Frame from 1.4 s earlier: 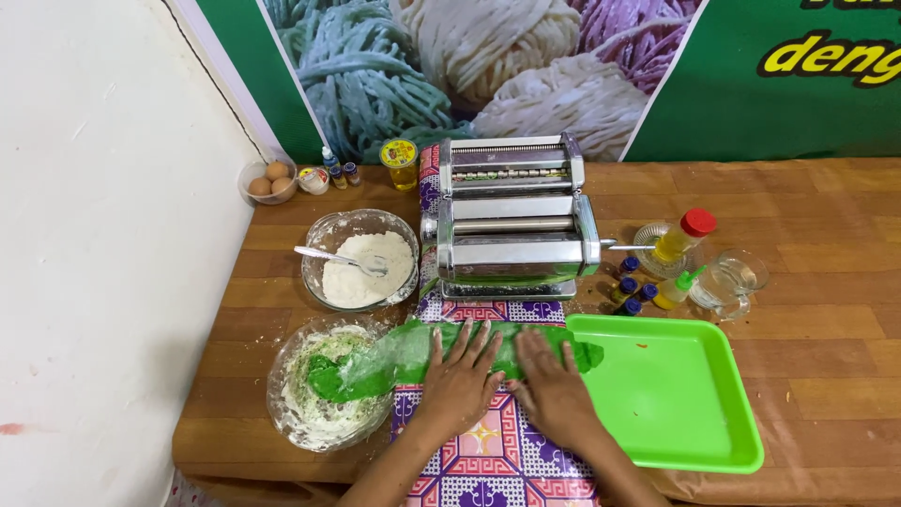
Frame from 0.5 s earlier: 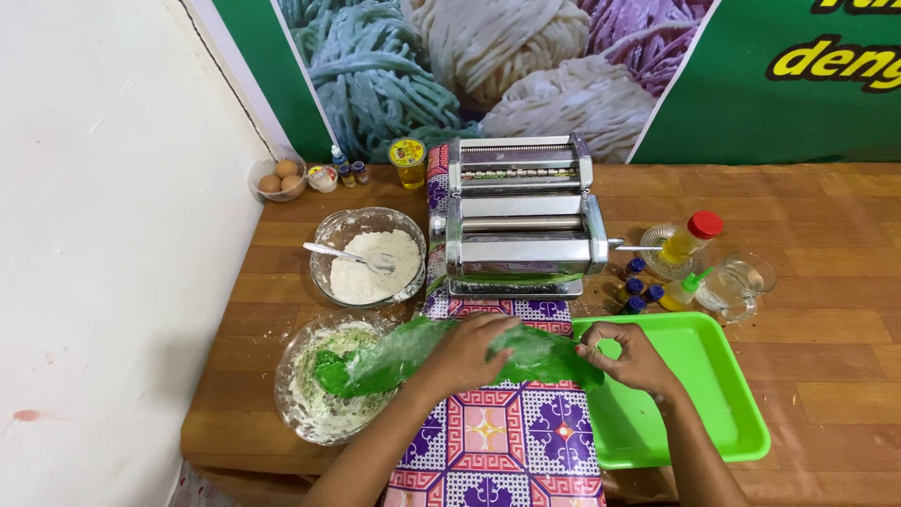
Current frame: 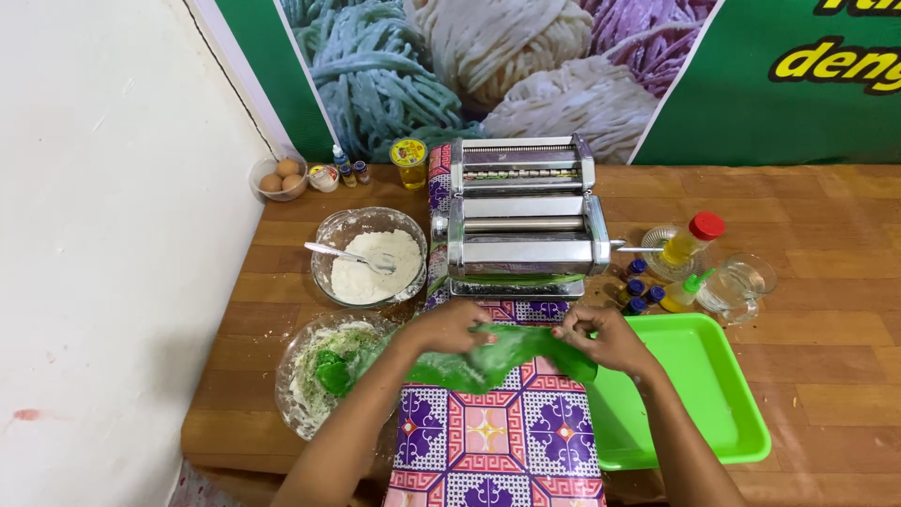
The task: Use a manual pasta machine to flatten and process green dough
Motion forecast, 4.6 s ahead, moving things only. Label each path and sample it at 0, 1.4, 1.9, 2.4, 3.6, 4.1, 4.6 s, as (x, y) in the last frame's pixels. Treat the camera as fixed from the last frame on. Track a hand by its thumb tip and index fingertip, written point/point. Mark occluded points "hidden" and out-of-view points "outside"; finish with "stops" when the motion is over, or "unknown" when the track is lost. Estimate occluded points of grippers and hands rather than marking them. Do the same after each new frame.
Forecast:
green dough sheet: (472, 362) (443, 348) (443, 348) (452, 352) (459, 354) (443, 362) (457, 360)
left hand: (489, 346)/(487, 348) (393, 292)/(401, 293) (486, 344)/(496, 348) (572, 421)/(553, 362) (428, 335)/(418, 304) (424, 341)/(428, 345) (447, 344)/(440, 339)
right hand: (556, 336)/(563, 337) (530, 322)/(529, 324) (540, 319)/(539, 329) (561, 315)/(540, 310) (552, 317)/(538, 314) (464, 356)/(454, 319) (506, 351)/(504, 351)

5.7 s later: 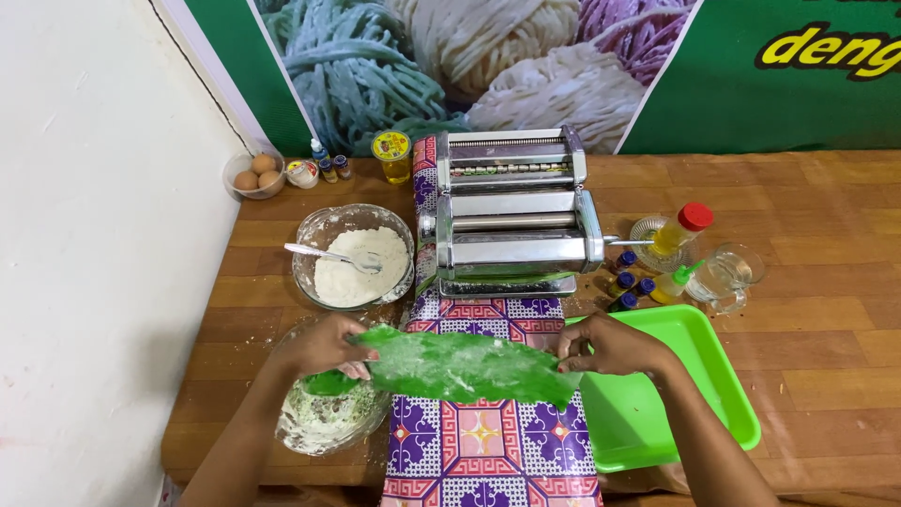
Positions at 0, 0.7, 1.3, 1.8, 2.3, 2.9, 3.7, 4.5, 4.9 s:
green dough sheet: (458, 366) (419, 344) (427, 364) stops
left hand: (371, 356)/(374, 347) (306, 344)/(336, 322) (310, 377)/(310, 367) (350, 288)/(336, 289) (360, 290)/(348, 288) (417, 340)/(416, 340) (501, 355)/(501, 357) (500, 386)/(497, 341) (488, 378)/(471, 329)
right hand: (560, 372)/(562, 366) (538, 353)/(539, 355) (544, 349)/(544, 331) (536, 321)/(526, 308) (541, 322)/(530, 310) (551, 317)/(543, 308) (575, 315)/(561, 304) (509, 384)/(535, 336) (498, 381)/(512, 331)

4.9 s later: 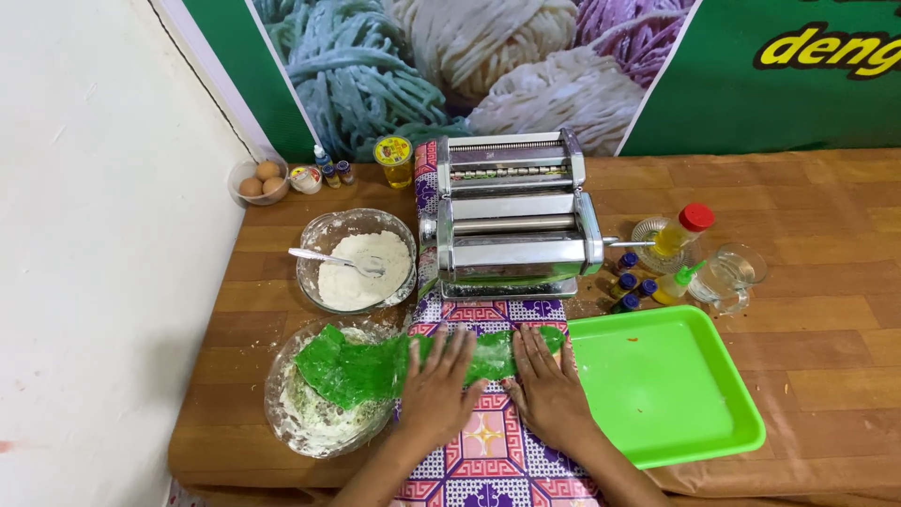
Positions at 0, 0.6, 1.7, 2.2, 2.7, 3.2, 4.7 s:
green dough sheet: (425, 361) (434, 363) (492, 356) (505, 362) (471, 365) (470, 363) (483, 354)
left hand: (490, 380)/(472, 331) (345, 345)/(341, 325) (461, 339)/(462, 339) (441, 324)/(446, 329) (376, 285)/(353, 281) (352, 273)/(352, 278) (468, 372)/(470, 331)
right hand: (501, 383)/(514, 333) (534, 354)/(554, 321) (632, 343)/(657, 328) (653, 348)/(669, 337) (563, 348)/(564, 338) (560, 339)/(561, 332) (465, 428)/(467, 369)

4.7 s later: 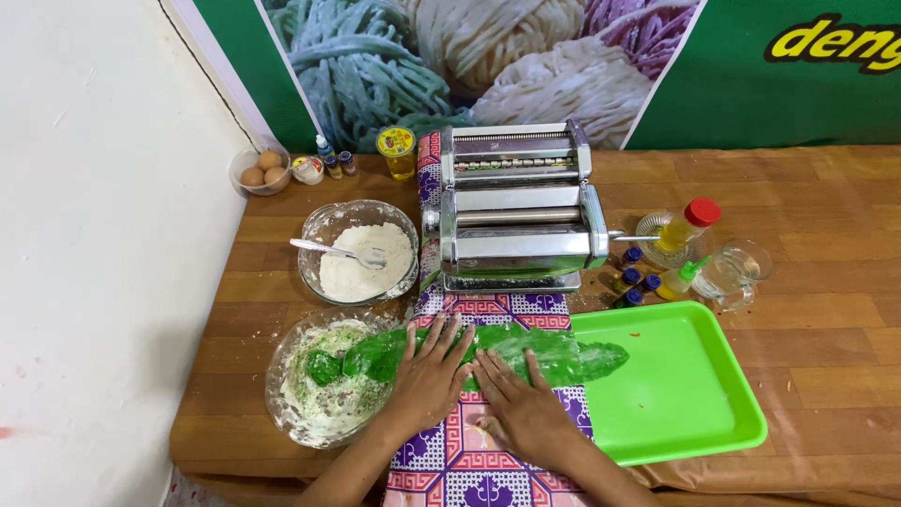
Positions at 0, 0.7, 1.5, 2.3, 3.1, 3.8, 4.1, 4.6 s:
green dough sheet: (486, 349) (494, 352) (464, 357) (438, 362) (451, 368) (481, 350) (509, 316) (501, 299)
left hand: (471, 367)/(472, 327) (389, 335)/(402, 312) (374, 354)/(352, 366) (323, 365)/(327, 364) (327, 312)/(335, 314) (464, 396)/(459, 364) (487, 334)/(490, 324) (494, 268)/(500, 268)
right hand: (467, 423)/(469, 365) (424, 412)/(407, 369) (428, 406)/(416, 350) (427, 364)/(421, 323) (397, 359)/(403, 351) (435, 306)/(431, 308) (472, 254)/(476, 263) (510, 209)/(510, 220)

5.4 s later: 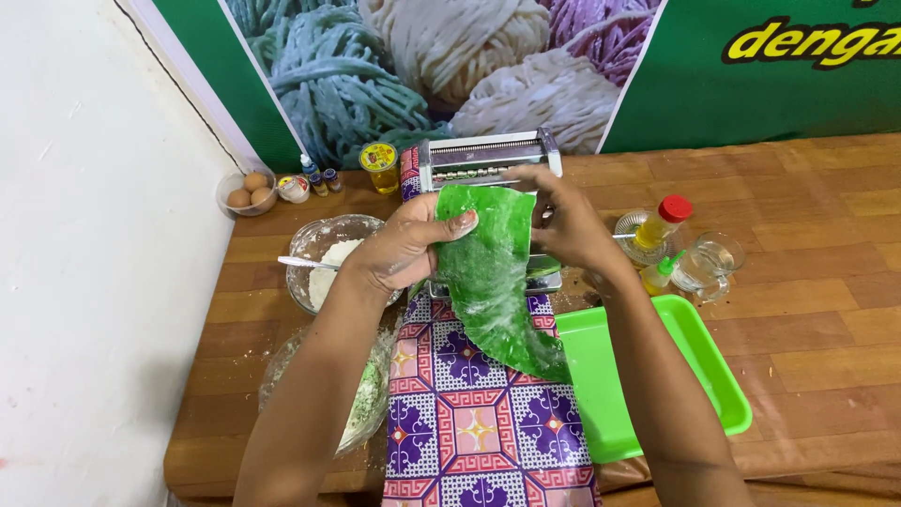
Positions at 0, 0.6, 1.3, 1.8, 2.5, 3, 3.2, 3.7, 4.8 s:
green dough sheet: (489, 286) (478, 288) (483, 291) (487, 291) (490, 300) (501, 311) (504, 316) (509, 318) (512, 319)
metal pasta machine crank handle: (619, 235) (619, 235) (619, 235) (619, 235) (592, 250) (601, 266) (605, 267) (617, 275) (665, 212)
left hand: (475, 214)/(486, 204) (468, 226)/(479, 212) (484, 232)/(489, 223) (484, 232)/(490, 222) (488, 250)/(494, 237) (492, 283)/(497, 276) (498, 300)/(502, 290) (492, 326)/(500, 305) (499, 356)/(514, 320)
right hand: (508, 239)/(506, 172) (526, 206)/(508, 192) (530, 228)/(524, 223) (582, 250)/(587, 219) (585, 278)/(593, 259) (606, 309)/(612, 301) (621, 318)/(621, 312) (657, 314)/(647, 314) (704, 184)/(698, 177)

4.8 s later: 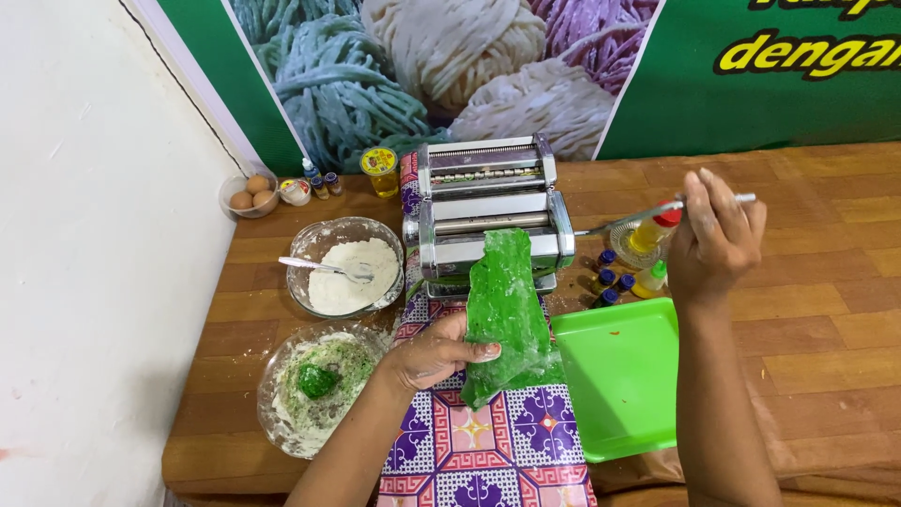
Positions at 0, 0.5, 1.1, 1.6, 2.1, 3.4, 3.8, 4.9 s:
metal pasta machine crank handle: (652, 213) (627, 169) (607, 162) (586, 201) (585, 251) (638, 271) (654, 242) (610, 162)
left hand: (493, 353)/(509, 319) (478, 355)/(496, 326) (476, 342)/(509, 306) (460, 332)/(496, 299) (452, 329)/(486, 300) (455, 329)/(469, 319) (449, 328)/(474, 314) (439, 303)/(485, 297)
right hand: (690, 186)/(684, 180) (665, 136)/(656, 116) (630, 156)/(628, 115) (595, 222)/(594, 179) (592, 276)/(590, 261) (675, 288)/(656, 272) (700, 244)/(672, 218) (634, 136)/(610, 110)

